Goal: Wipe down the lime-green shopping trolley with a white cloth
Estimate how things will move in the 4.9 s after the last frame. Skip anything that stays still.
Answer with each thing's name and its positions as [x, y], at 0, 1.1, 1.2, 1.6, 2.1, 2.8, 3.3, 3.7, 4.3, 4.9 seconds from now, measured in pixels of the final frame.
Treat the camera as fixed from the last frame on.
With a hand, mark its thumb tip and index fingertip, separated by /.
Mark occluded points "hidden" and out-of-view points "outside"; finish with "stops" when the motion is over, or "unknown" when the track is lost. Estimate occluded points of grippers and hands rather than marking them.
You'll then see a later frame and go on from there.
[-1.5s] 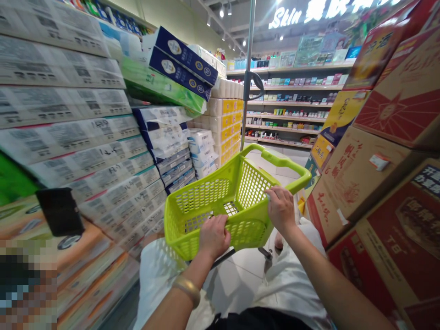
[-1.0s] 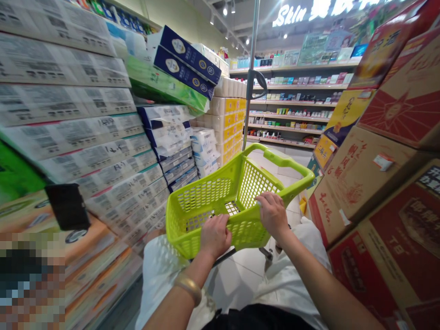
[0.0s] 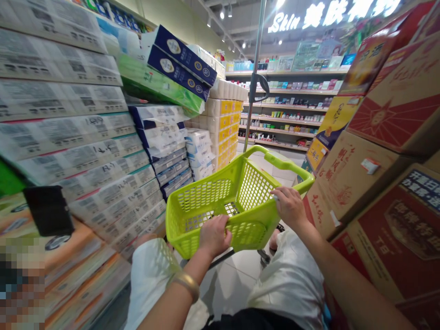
lime-green shopping trolley: [232, 204] [234, 197] [234, 197] [232, 195] [228, 193] [221, 196] [220, 196] stops
white cloth: [275, 196] [272, 208] [291, 206] [293, 213] [267, 207] [257, 213] [263, 197] [264, 187] [253, 192] [243, 192]
left hand: [226, 230]/[229, 221] [267, 222]/[271, 194] [266, 225]/[273, 200] [260, 224]/[263, 209] [254, 224]/[255, 218] [240, 234]/[244, 227] [238, 234]/[243, 226] [232, 239]/[239, 231] [223, 243]/[231, 238] [225, 244]/[231, 235]
right hand: [278, 197]/[270, 194] [280, 206]/[269, 201] [294, 205]/[282, 200] [296, 218]/[282, 206] [269, 214]/[256, 203] [260, 219]/[246, 209] [266, 204]/[253, 194] [265, 194]/[251, 187] [257, 194]/[244, 188] [249, 191]/[238, 195]

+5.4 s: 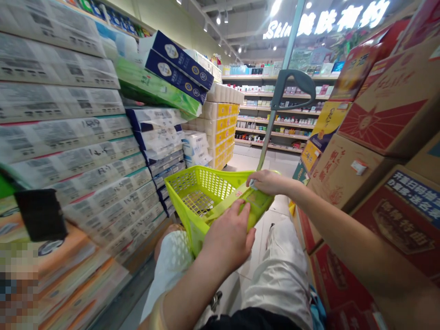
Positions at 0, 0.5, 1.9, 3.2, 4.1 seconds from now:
white cloth: [252, 183] [248, 182] [258, 214] [250, 211] [252, 201]
left hand: [251, 229]/[252, 207] [250, 230]/[251, 207] [245, 232]/[246, 209] [242, 237]/[244, 215] [243, 239]/[244, 216]
right hand: [253, 185]/[245, 190] [252, 184]/[243, 188] [264, 215]/[254, 204] [250, 207]/[242, 202] [250, 199]/[241, 196]

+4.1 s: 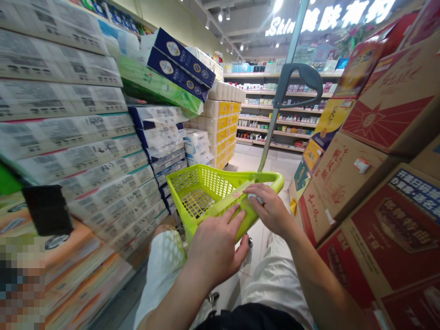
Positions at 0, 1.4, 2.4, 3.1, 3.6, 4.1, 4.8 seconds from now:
lime-green shopping trolley: [217, 195] [217, 195] [223, 194] [227, 182] [226, 182] [222, 184] [221, 184]
white cloth: [253, 198] [264, 188] [260, 195] [251, 192] [260, 196] [258, 195] [240, 192]
left hand: [244, 235]/[245, 213] [245, 237]/[246, 213] [223, 222]/[223, 210] [244, 201]/[247, 184] [248, 204]/[248, 193] [242, 205]/[244, 195] [238, 207]/[241, 189]
right hand: [251, 197]/[242, 194] [262, 187]/[254, 184] [260, 193]/[252, 187] [253, 196]/[247, 190] [262, 195]/[255, 188] [257, 195]/[251, 190] [241, 193]/[236, 187]

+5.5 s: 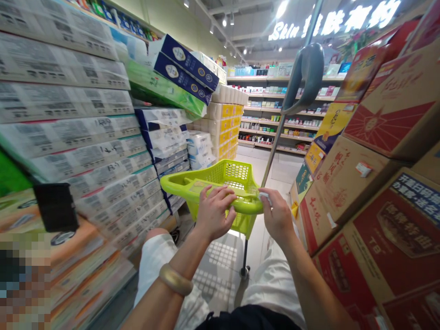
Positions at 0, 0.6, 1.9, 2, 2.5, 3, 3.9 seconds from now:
lime-green shopping trolley: [221, 187] [221, 194] [220, 190] [220, 191] [221, 189] [232, 198] [230, 200]
white cloth: [265, 197] [259, 208] [245, 194] [243, 196] [251, 194] [240, 171] [258, 139]
left hand: [232, 208]/[239, 201] [212, 201]/[218, 210] [228, 212]/[239, 183] [228, 213]/[239, 183] [232, 214]/[238, 181] [239, 163]/[231, 124] [243, 157]/[239, 125]
right hand: [261, 197]/[255, 192] [257, 207]/[255, 201] [241, 203]/[243, 185] [240, 205]/[239, 188] [245, 196]/[246, 182] [247, 161]/[238, 154] [254, 137]/[255, 121]

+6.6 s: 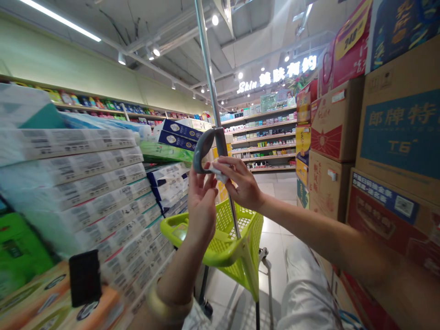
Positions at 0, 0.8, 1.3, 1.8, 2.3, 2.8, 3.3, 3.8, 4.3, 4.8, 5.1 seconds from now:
lime-green shopping trolley: [225, 234] [226, 225] [226, 224] [228, 228] [229, 230] [229, 232] stops
white cloth: [219, 173] [228, 210] [229, 226] [228, 236] [222, 248] [219, 247] [221, 251] [223, 250] [219, 250] [214, 254] [225, 253]
left hand: [220, 188]/[202, 160] [226, 221]/[219, 200] [221, 232]/[221, 216] [212, 237]/[214, 221] [203, 242]/[203, 228] [201, 245]/[201, 230] [216, 256]/[210, 249] [217, 257]/[209, 249] [217, 259]/[208, 250] [210, 260]/[210, 249] [208, 262]/[211, 252]
right hand: [227, 180]/[213, 167] [228, 219]/[222, 210] [231, 234]/[225, 230] [231, 244]/[225, 238] [229, 252]/[219, 246] [226, 259]/[215, 252] [224, 265]/[222, 243] [218, 274]/[213, 273] [225, 259]/[214, 249] [220, 264]/[210, 250] [225, 262]/[216, 249]

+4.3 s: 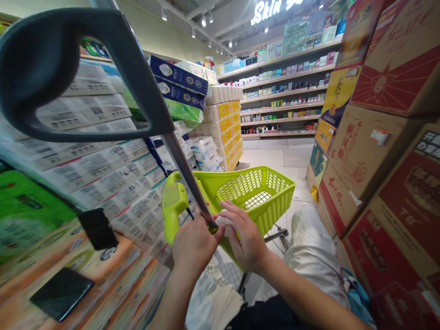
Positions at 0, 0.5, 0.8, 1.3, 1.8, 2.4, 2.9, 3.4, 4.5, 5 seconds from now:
lime-green shopping trolley: [232, 202] [233, 201] [233, 201] [232, 201] [232, 201] [231, 200] [231, 199] [232, 200] [229, 193] [224, 194]
white cloth: [221, 221] [216, 221] [228, 220] [227, 222] [220, 228] [220, 228] [220, 228] [222, 225] [225, 213] [237, 208]
left hand: [219, 226]/[210, 216] [211, 227]/[211, 215] [209, 229]/[212, 218] [209, 228]/[210, 219] [209, 228]/[206, 218] [207, 227]/[205, 219] [209, 225]/[204, 219] [208, 224]/[203, 218] [215, 227]/[217, 204] [226, 224]/[228, 208]
right hand: [228, 230]/[215, 219] [222, 231]/[212, 217] [228, 229]/[218, 216] [229, 230]/[219, 220] [223, 235]/[215, 221] [225, 236]/[215, 221] [220, 236]/[213, 221] [223, 232]/[215, 220] [223, 218]/[217, 209] [237, 213]/[231, 205]

